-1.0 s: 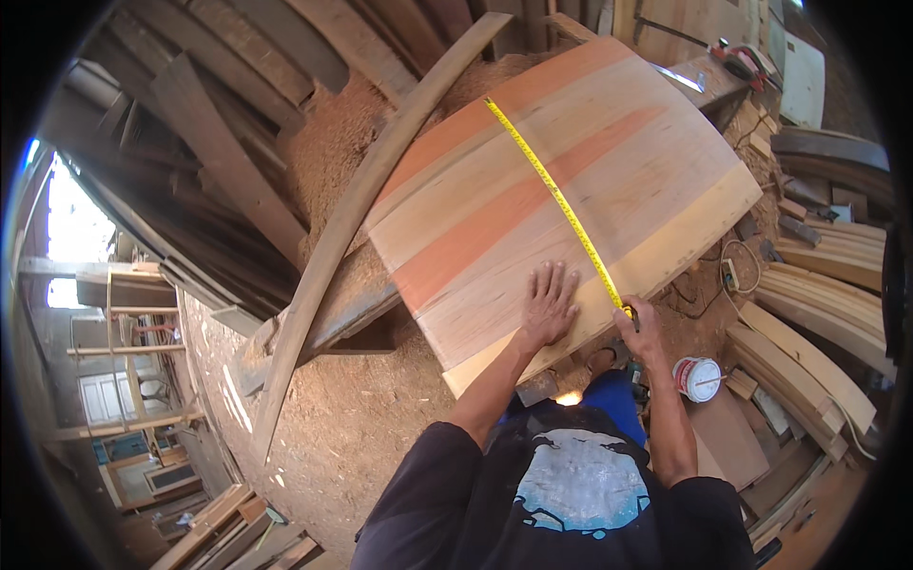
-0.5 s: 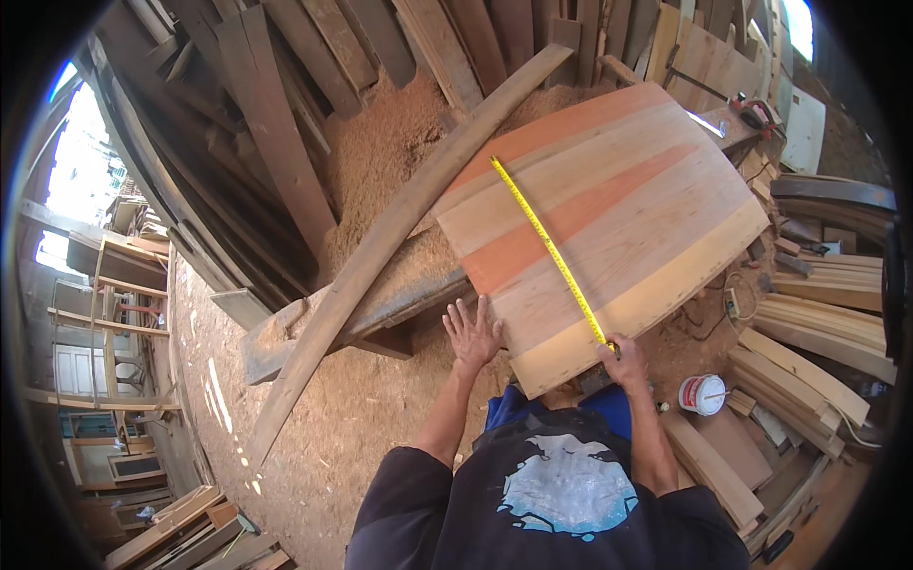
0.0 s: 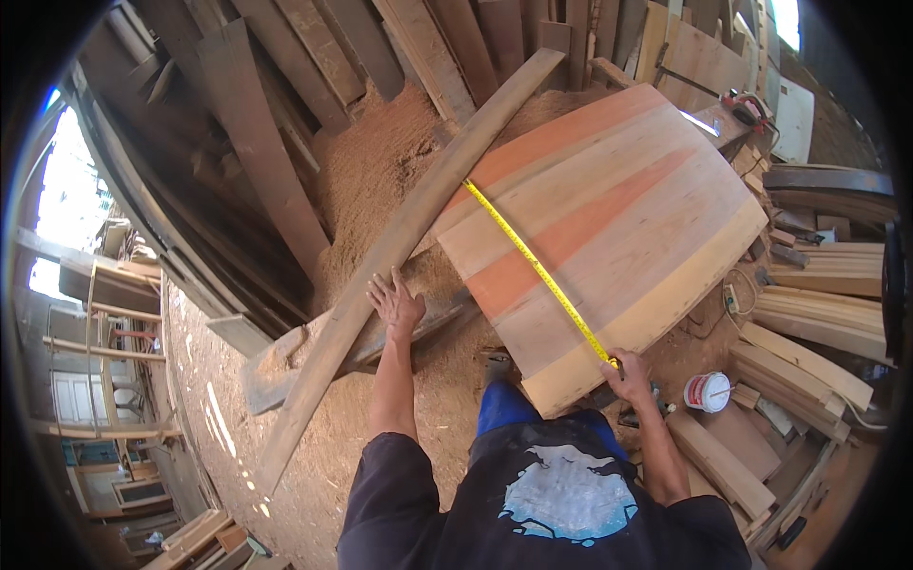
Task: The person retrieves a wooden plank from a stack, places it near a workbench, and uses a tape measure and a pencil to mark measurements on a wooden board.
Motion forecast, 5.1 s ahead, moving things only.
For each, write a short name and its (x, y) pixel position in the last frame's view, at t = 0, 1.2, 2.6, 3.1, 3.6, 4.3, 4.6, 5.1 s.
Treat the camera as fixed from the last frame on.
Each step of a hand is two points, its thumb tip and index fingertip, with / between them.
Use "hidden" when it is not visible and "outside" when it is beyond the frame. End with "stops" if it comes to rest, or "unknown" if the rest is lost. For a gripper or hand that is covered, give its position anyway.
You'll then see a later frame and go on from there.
yellow tape measure: (544, 274) (504, 280) (519, 318) (514, 319) stops
dark pencil: hidden (578, 392) hidden hidden hidden (582, 437) stops
long curved wooden plank: (382, 256) (377, 223) (483, 192) stops
left hand: (420, 297)/(391, 269) (392, 249)/(369, 217) (477, 264)/(472, 235) (479, 271)/(475, 240) unknown
right hand: (606, 366)/(610, 357) (563, 383)/(571, 372) (589, 429)/(590, 420) (583, 432)/(583, 423) (580, 432)/(582, 419) (571, 434)/(574, 420) (571, 432)/(572, 420) (583, 415)/(585, 413)

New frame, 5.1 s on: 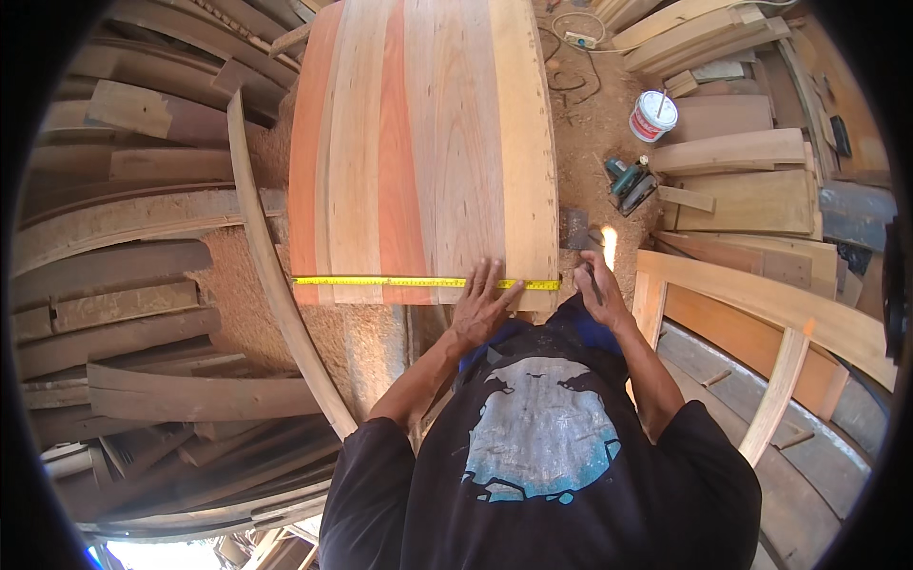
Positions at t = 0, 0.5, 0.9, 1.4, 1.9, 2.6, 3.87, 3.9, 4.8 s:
dark pencil: (593, 281) (586, 314) (580, 314) (578, 310) (579, 305) (582, 302) (584, 302) (584, 302) (617, 271)
left hand: (510, 309)/(520, 282) (528, 309)/(547, 286) stops
right hand: (578, 271)/(579, 265) (567, 300)/(569, 295) (561, 299)/(565, 294) (560, 297)/(562, 294) (559, 296)/(562, 293) (564, 295)/(563, 295) (564, 293)/(564, 294) (564, 293)/(564, 295) (598, 254)/(586, 255)

